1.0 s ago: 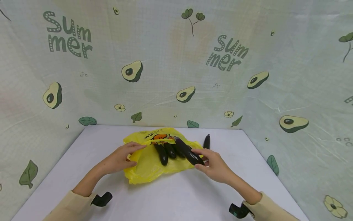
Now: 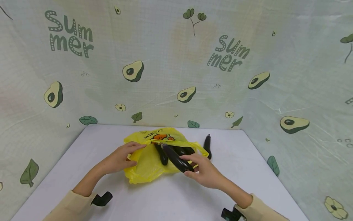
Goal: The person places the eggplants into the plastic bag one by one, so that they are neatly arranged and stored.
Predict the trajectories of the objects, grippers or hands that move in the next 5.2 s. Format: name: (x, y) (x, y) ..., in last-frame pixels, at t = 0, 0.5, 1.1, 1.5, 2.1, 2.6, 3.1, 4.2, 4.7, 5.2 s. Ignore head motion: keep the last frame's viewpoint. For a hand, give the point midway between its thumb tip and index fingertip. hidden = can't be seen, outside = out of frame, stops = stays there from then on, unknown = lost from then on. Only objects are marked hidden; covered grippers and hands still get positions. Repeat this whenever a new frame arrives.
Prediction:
dark purple eggplant: (176, 159) (172, 160) (167, 159) (163, 159) (158, 159) (158, 159) (156, 158) stops
right hand: (183, 168) (178, 169) (172, 167) (166, 166) (161, 165) (159, 166) stops

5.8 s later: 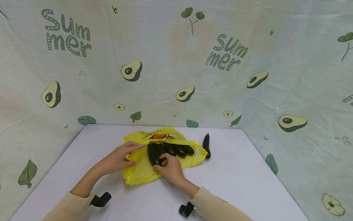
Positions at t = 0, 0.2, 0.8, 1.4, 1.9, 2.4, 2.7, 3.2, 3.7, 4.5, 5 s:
right hand: (156, 165) (156, 165) (155, 164) (156, 164) (157, 164) (177, 159) (193, 154) (210, 151) (212, 152) (207, 154) (210, 154)

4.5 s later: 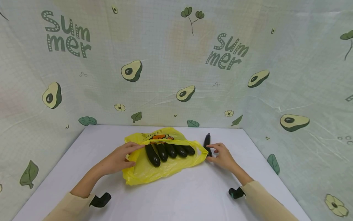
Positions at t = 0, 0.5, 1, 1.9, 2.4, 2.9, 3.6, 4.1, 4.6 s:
dark purple eggplant: (207, 145) (207, 146) (206, 145) (205, 145) (206, 145) (208, 144) (197, 150) (189, 155) (180, 158)
right hand: (208, 154) (211, 154) (213, 154) (212, 153) (215, 153) (217, 152) (208, 158) (199, 163) (191, 167)

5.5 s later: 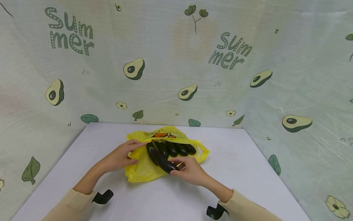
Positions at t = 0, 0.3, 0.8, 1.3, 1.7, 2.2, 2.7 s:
dark purple eggplant: (162, 161) (156, 160) (150, 160) (148, 160) stops
right hand: (170, 170) (163, 170) (155, 169) (152, 168) (151, 169) (150, 170) (147, 168)

